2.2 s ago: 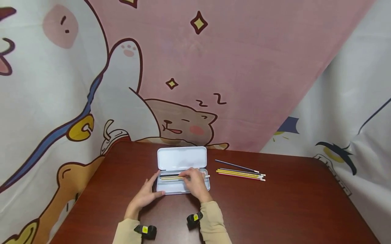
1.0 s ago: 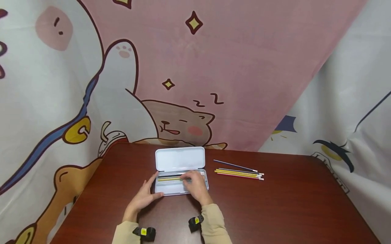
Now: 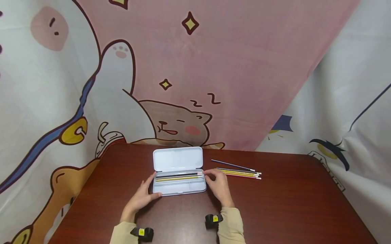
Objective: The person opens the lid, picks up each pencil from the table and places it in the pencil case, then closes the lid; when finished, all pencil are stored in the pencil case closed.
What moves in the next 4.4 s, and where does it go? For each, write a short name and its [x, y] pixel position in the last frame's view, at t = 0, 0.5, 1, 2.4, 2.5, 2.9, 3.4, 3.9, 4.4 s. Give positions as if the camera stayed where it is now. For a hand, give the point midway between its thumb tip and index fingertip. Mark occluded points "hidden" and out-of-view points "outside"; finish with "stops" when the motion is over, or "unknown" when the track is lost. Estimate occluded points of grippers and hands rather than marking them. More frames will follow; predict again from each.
red pencil: [239, 176] [239, 176] [239, 176] [235, 180] [235, 180] [233, 181] [223, 178] [210, 177] [196, 177]
right hand: [208, 175] [228, 175] [242, 175] [242, 181] [241, 181] [239, 182] [229, 179] [214, 177] [201, 177]

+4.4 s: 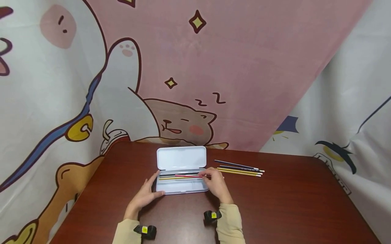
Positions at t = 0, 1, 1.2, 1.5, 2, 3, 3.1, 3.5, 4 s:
red pencil: [199, 177] [182, 179] stops
right hand: [205, 177] [188, 178] [188, 178] [193, 178] [203, 176] [229, 177] [233, 176] [245, 172] [245, 175]

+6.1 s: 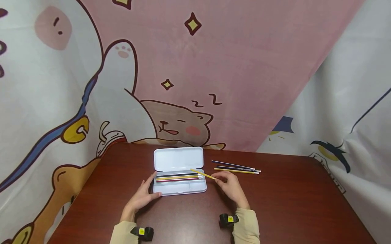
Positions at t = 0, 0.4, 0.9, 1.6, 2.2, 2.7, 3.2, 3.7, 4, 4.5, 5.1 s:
yellow pencil: [211, 178] [202, 178] [189, 178] [177, 176] stops
right hand: [218, 179] [208, 180] [197, 179] [183, 177] [188, 176] [214, 175] [233, 175] [244, 172] [246, 171] [251, 175] [249, 178]

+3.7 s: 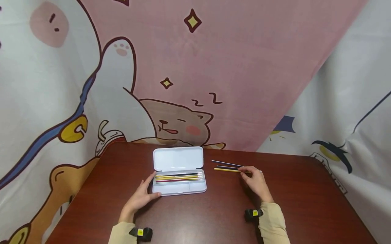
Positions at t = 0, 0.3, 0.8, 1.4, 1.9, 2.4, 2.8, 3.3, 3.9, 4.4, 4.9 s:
yellow pencil: [236, 171] [237, 171] [240, 174] [239, 177] [235, 179] [227, 179] [219, 180] [205, 179] [185, 179] [176, 179] [179, 178]
right hand: [244, 172] [246, 171] [251, 175] [249, 178] [244, 180] [237, 181] [228, 182] [215, 181] [195, 180] [186, 179] [188, 180]

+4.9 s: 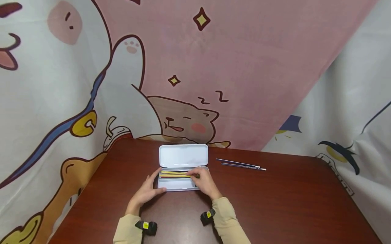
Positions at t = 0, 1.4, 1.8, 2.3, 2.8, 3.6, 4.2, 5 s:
right hand: [193, 176] [222, 175] [235, 174] [248, 169] [263, 165] [264, 170] [262, 172] [259, 177]

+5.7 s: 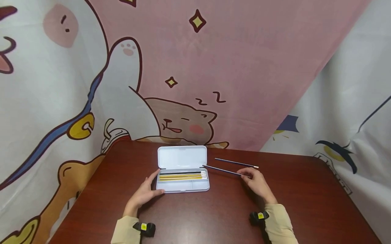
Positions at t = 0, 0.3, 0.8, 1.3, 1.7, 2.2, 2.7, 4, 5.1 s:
dark blue pencil: [226, 171] [215, 172] [198, 173] [184, 174] stops
dark blue pencil: [236, 163] [236, 163] [236, 163] [236, 163] [236, 163] [236, 163] [236, 163] [235, 163] [235, 175]
right hand: [244, 175] [233, 175] [215, 173] [201, 175] [203, 172] [225, 170] [243, 171] [256, 169] [257, 178]

